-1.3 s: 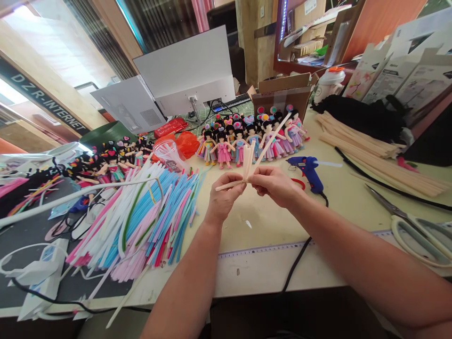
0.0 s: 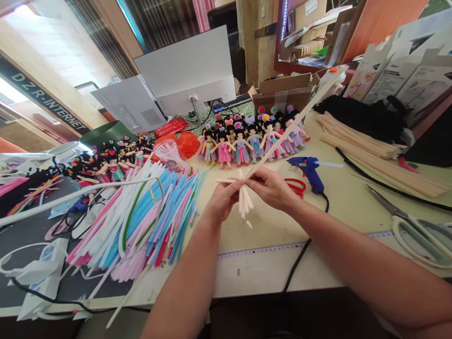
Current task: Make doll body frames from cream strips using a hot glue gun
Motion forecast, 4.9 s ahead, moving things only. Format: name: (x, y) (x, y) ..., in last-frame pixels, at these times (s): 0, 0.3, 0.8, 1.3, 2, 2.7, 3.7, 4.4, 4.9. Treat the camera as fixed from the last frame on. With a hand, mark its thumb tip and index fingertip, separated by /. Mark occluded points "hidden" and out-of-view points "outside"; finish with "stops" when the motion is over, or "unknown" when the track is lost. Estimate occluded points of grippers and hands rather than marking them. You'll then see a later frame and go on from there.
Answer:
cream pipe-cleaner doll frame: (244, 186) (243, 183) (245, 180) (244, 180) (247, 178) (241, 179) (242, 176) (249, 180) (241, 183)
left hand: (247, 181)/(241, 188) (248, 185)/(242, 183) (248, 185)/(244, 181) (248, 184)/(243, 182) (243, 177)/(240, 182) (246, 183)/(239, 185) (247, 185)/(239, 181) (247, 187)/(242, 186) (240, 173)/(241, 189)
right hand: (245, 181)/(245, 184) (246, 182)/(248, 185) (247, 180)/(251, 182) (244, 182)/(250, 186) (248, 178)/(251, 179) (245, 181)/(244, 184) (244, 180)/(250, 185) (244, 185)/(253, 189) (248, 179)/(253, 184)

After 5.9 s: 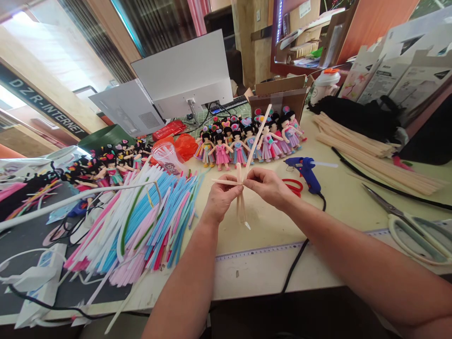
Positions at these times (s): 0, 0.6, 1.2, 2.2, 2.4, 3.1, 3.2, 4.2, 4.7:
left hand: (246, 187)/(238, 185) (244, 185)/(238, 183) (244, 184)/(239, 185) (232, 173)/(243, 186) (237, 176)/(240, 189) (244, 184)/(238, 184) (244, 184)/(238, 184) (244, 187)/(239, 184) (234, 174)/(239, 191)

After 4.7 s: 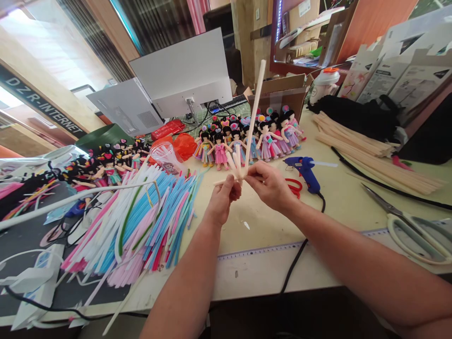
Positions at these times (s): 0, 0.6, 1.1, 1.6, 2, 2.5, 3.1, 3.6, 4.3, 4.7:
cream pipe-cleaner doll frame: (239, 175) (236, 185) (239, 184) (239, 182) (241, 180) (242, 179) (244, 175) (238, 180) stops
left hand: (233, 174)/(238, 191) (240, 179)/(237, 187) (242, 184)/(237, 185) (243, 184)/(240, 182) (244, 186)/(241, 182) (239, 184)/(240, 184) (240, 178)/(236, 182) (239, 179)/(237, 189) (243, 183)/(237, 182) (244, 184)/(239, 182)

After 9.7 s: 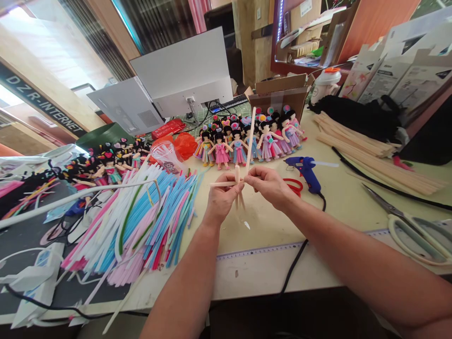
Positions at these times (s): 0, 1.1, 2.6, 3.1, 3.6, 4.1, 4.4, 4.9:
left hand: (245, 183)/(241, 182) (233, 175)/(236, 186) (242, 183)/(239, 180) (243, 184)/(238, 185) (242, 184)/(240, 185) (245, 184)/(239, 182) (234, 174)/(239, 193) (239, 177)/(238, 189)

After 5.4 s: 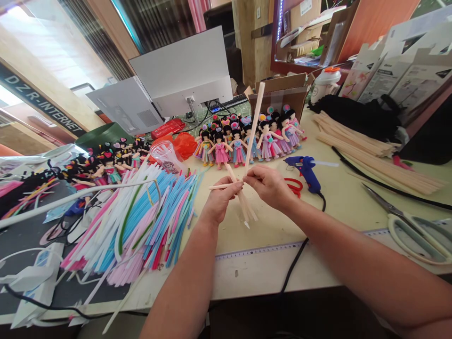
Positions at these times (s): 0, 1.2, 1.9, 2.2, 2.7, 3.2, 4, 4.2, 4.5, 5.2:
left hand: (243, 184)/(239, 186) (242, 185)/(239, 184) (238, 183)/(240, 184) (239, 184)/(242, 185) (232, 175)/(234, 182) (240, 178)/(239, 184) (244, 183)/(240, 184) stops
right hand: (245, 178)/(250, 185) (244, 177)/(251, 185) (243, 177)/(251, 186) (244, 179)/(251, 185) (251, 171)/(255, 178) (245, 176)/(252, 184) stops

